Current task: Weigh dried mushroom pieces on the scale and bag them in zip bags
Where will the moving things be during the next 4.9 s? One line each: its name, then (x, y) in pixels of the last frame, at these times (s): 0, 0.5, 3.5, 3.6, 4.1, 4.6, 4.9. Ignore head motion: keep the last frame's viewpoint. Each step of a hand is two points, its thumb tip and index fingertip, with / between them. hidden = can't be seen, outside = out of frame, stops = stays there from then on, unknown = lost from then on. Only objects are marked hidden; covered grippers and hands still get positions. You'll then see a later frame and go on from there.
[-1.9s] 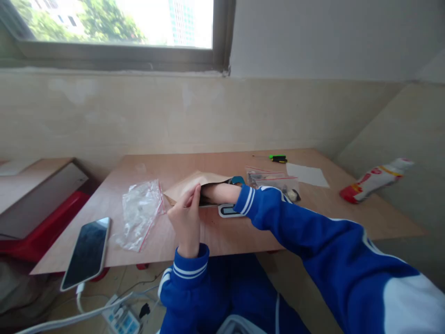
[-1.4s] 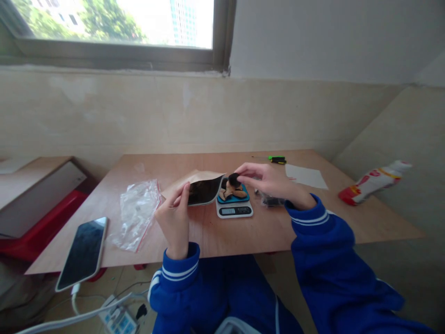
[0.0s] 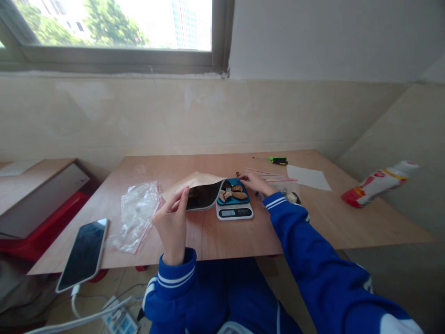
brown paper pouch with red label: (195, 189) (194, 190) (188, 171) (188, 171) (186, 165) stops
dark round dried mushroom piece: (238, 178) (238, 176) (227, 184) stops
left hand: (187, 192)/(187, 189) (186, 192)/(186, 189) (170, 154)/(160, 146) (181, 171)/(163, 155) (176, 159)/(164, 155) (156, 227)/(152, 224) (154, 226)/(153, 226)
right hand: (240, 181)/(237, 180) (234, 175)/(234, 173) (274, 213)/(263, 212) (285, 219)/(273, 218) (291, 222)/(278, 222) (294, 224)/(279, 225) (291, 225)/(277, 226)

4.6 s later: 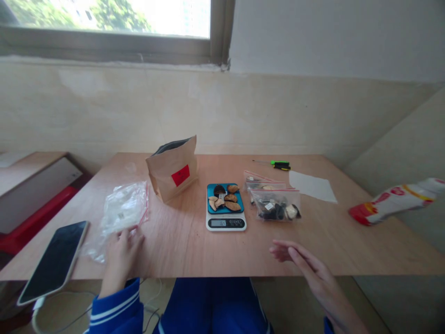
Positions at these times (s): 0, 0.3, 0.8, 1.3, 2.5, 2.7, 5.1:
clear zip bag: (115, 230) (118, 229) (208, 211) (204, 215) (197, 215) (194, 220) (205, 236)
bunch of dried mushroom slices: (225, 201) (225, 201) (225, 201) (225, 201) (218, 199) (219, 198) (208, 240)
left hand: (139, 233)/(136, 229) (136, 234)/(136, 231) (202, 238)/(205, 223) (183, 212)/(186, 205) (186, 201)/(187, 210) (183, 203)/(184, 211) (201, 201)/(206, 207)
right hand: (290, 248)/(273, 244) (287, 251)/(270, 247) (210, 234)/(206, 230) (227, 216)/(221, 224) (221, 193)/(219, 181) (213, 208)/(213, 193) (216, 216)/(211, 205)

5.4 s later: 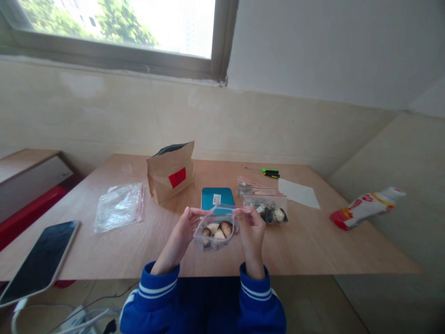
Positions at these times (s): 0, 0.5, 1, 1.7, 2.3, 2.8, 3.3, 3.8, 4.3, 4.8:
bunch of dried mushroom slices: (216, 232) (214, 234) (212, 241) (214, 236) (213, 232) (214, 236) (214, 235) (212, 235) (211, 239) (211, 240)
left hand: (191, 207)/(206, 216) (199, 218)/(204, 217) (191, 219)/(195, 229) (194, 219)/(191, 219) (191, 222)/(188, 222) (189, 222)/(188, 225) stops
right hand: (236, 208)/(235, 216) (238, 215)/(237, 223) (239, 216)/(236, 226) (242, 218)/(239, 218) (246, 218)/(242, 220) (253, 217)/(241, 220) (240, 217)/(236, 219) (238, 220)/(235, 225) (239, 221)/(235, 225) (229, 226)/(227, 222)

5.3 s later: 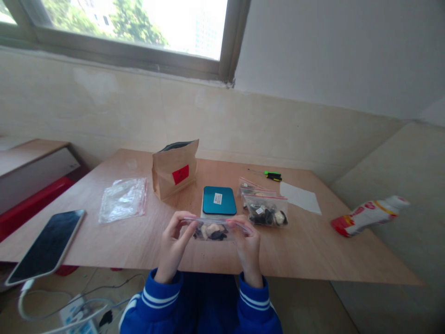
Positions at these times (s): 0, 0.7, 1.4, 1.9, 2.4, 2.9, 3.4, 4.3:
clear zip bag: (213, 229) (212, 231) (213, 234) (209, 233) (207, 235) (200, 235) (273, 225) (266, 225)
bunch of dried mushroom slices: (213, 232) (212, 235) (215, 237) (209, 237) (207, 241) (197, 241) (268, 228) (265, 227)
left hand: (195, 222)/(194, 220) (193, 223)/(193, 224) (209, 229)/(210, 226) (205, 227)/(206, 229) (201, 225)/(204, 228) (180, 216)/(184, 223) (200, 223)/(209, 222) (157, 178)/(158, 168)
right hand: (228, 221)/(227, 225) (230, 220)/(231, 213) (229, 222)/(223, 231) (213, 224)/(211, 228) (211, 226)/(212, 224) (218, 232)/(221, 214) (288, 228)/(295, 219) (259, 220)/(278, 218)

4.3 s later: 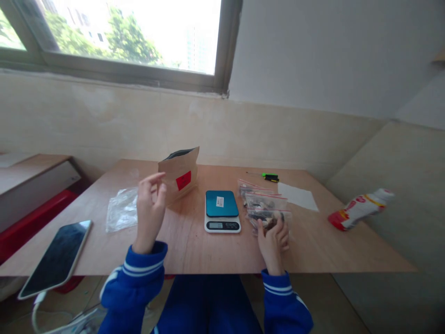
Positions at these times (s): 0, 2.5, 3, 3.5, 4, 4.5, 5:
brown paper pouch with red label: (179, 174) (191, 195) (192, 193) (192, 191) (193, 192) (189, 194) (188, 192)
small dark dried mushroom piece: hidden hidden (201, 204) (232, 190) (223, 198) stops
left hand: (165, 184)/(165, 175) (191, 204)/(192, 193) (188, 195)/(189, 187) (184, 188)/(188, 183) (185, 189)/(188, 185) (189, 197)/(191, 189) (188, 196)/(191, 189)
right hand: (261, 220)/(279, 216) (187, 198)/(180, 193) (208, 204)/(199, 206) (234, 191)/(233, 190) (223, 194)/(213, 196) (192, 200)/(189, 200) (191, 202)/(187, 204)

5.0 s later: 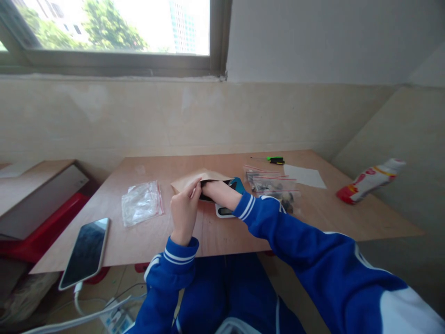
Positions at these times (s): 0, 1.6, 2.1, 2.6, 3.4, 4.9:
left hand: (199, 186)/(200, 178) (195, 182)/(196, 176) (204, 188)/(205, 181) (199, 187)/(201, 179) (186, 174)/(188, 170) (199, 181)/(200, 175)
right hand: (202, 191)/(198, 193) (217, 191)/(204, 198) unknown

